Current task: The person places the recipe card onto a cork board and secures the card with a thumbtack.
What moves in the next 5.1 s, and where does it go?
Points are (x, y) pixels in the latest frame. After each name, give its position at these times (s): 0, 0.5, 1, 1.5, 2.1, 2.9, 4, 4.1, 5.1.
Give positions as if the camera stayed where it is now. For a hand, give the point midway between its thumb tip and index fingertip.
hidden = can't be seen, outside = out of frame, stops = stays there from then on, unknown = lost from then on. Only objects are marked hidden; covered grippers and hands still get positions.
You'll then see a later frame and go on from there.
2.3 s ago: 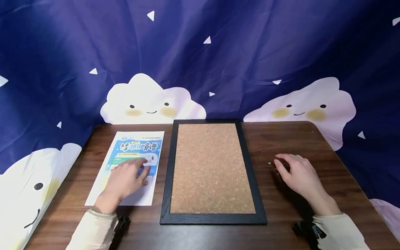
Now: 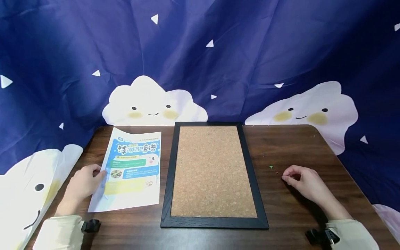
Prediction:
colorful printed recipe sheet: (130, 169) (125, 167) (129, 159) (163, 160) (189, 164) (206, 166) (209, 168) stops
dark blue thumbtack: (282, 176) (280, 174) (279, 172) (269, 166) (253, 159) (236, 152) (224, 145) (222, 145) (212, 137)
left hand: (107, 171) (101, 167) (105, 164) (141, 165) (167, 168) (186, 167) (186, 174) (186, 175) (184, 178)
right hand: (287, 178) (285, 177) (283, 174) (274, 167) (258, 159) (241, 153) (228, 147) (228, 146) (217, 137)

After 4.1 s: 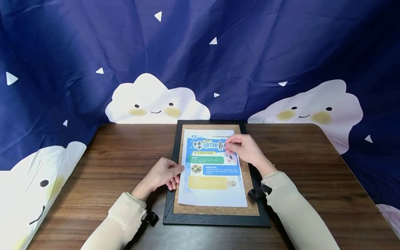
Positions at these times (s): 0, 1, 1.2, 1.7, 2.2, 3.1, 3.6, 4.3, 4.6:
dark blue thumbtack: (225, 144) (214, 136) (214, 132) (210, 130) stops
right hand: (231, 144) (219, 135) (218, 133) (215, 130) (215, 130) (216, 132) (221, 131) (237, 138) (247, 143)

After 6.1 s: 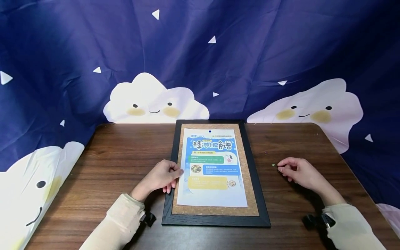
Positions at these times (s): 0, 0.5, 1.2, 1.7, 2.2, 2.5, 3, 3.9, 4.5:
red thumbtack: (278, 168) (278, 168) (272, 166) (254, 162) (226, 158) (218, 157) (205, 159) (185, 159) (184, 159)
right hand: (282, 169) (281, 172) (277, 167) (260, 163) (232, 161) (224, 160) (210, 160) (190, 160) (188, 158)

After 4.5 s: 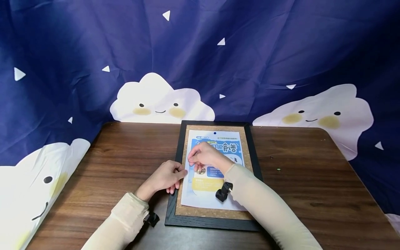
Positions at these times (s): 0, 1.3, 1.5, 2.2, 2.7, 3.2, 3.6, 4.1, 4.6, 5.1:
right hand: (193, 159) (197, 159) (204, 160) (234, 163) (252, 166) (266, 167) (278, 166) (285, 166) (282, 171) (279, 168)

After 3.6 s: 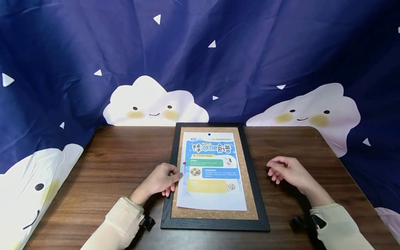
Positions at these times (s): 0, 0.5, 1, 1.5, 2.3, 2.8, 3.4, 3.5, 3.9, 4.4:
green thumbtack: (272, 168) (272, 168) (270, 167) (268, 166) (250, 162) (240, 162) (234, 163) stops
right hand: (271, 164) (279, 165) (276, 169) (272, 167) (256, 163) (245, 165) (238, 166) stops

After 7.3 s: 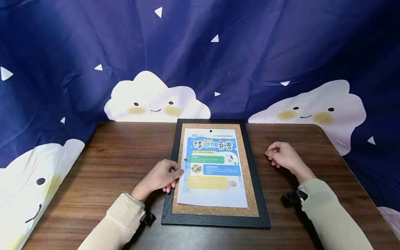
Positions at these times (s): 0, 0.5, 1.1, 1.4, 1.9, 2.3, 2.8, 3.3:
small brownish thumbtack: (266, 152) (261, 155) (251, 164) (243, 169) (232, 176) (225, 181) (215, 194) hidden
right hand: (271, 153) (266, 155) (256, 164) (248, 171) (237, 178) (230, 184) (220, 196) unknown

